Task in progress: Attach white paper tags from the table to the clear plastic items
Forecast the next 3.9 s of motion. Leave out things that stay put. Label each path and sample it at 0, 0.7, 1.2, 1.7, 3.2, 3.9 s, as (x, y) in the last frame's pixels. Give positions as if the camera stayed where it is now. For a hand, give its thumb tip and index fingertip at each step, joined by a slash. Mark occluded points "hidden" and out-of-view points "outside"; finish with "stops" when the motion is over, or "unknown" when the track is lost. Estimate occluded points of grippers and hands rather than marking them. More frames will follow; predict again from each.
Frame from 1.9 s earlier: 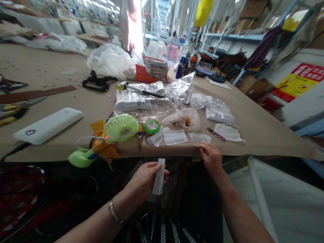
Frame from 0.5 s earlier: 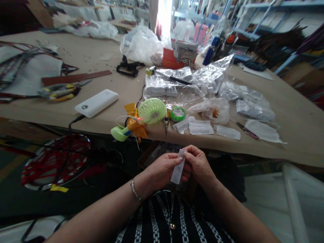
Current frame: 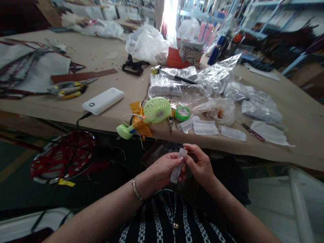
white paper tag bunch: (178, 166) (173, 164) (170, 144) (169, 140) hidden hidden
white paper tag bunch: hidden hidden hidden hidden (187, 127) (183, 150)
left hand: (187, 159)/(186, 164) (181, 155)/(180, 162) (172, 148)/(173, 150) (168, 136)/(170, 141) (167, 148)/(170, 148) (188, 143)/(189, 144)
right hand: (186, 156)/(183, 147) (180, 151)/(180, 152) (173, 143)/(174, 146) (170, 135)/(172, 138) (186, 136)/(184, 132) (194, 148)/(190, 142)

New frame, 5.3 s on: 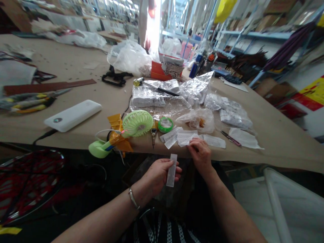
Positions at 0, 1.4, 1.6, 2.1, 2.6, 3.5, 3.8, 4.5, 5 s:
white paper tag bunch: (172, 170) (172, 172) (172, 174) (173, 174) (169, 175) (169, 181) (168, 180) (162, 180) (154, 159)
left hand: (175, 161)/(178, 164) (176, 164)/(179, 166) (176, 165)/(179, 166) (177, 165)/(181, 169) (177, 166)/(178, 169) (177, 172)/(177, 177) (176, 172)/(177, 175) (168, 170)/(171, 173) (153, 162)/(156, 162)
right hand: (190, 146)/(189, 147) (203, 156)/(206, 144) (210, 152)/(210, 144) (208, 159)/(205, 156) (174, 180)/(169, 182) (177, 170)/(175, 158) (176, 170)/(173, 160) (169, 165)/(170, 167) (156, 158)/(158, 160)

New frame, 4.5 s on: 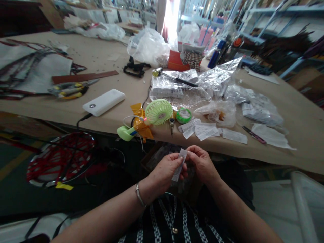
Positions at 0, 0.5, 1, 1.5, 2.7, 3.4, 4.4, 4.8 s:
white paper tag bunch: (179, 165) (171, 147) (170, 142) (171, 142) hidden hidden hidden hidden
white paper tag bunch: hidden hidden hidden hidden (188, 131) (186, 148) (189, 154) (189, 155)
left hand: (186, 157)/(188, 160) (170, 149)/(173, 150) (168, 137)/(170, 141) (169, 136)/(171, 139) (169, 151)/(171, 153) (191, 145)/(190, 147) (197, 149)/(196, 150) (197, 151)/(195, 152)
right hand: (187, 153)/(187, 155) (174, 145)/(175, 148) (173, 138)/(173, 140) (173, 137)/(173, 138) (190, 137)/(187, 136) (192, 156)/(187, 154) (193, 160)/(189, 159) (192, 164)/(187, 162)

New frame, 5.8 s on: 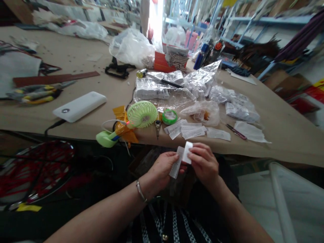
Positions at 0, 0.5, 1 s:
right hand: (194, 158)/(189, 156) (177, 167)/(171, 167) (181, 160)/(180, 153)

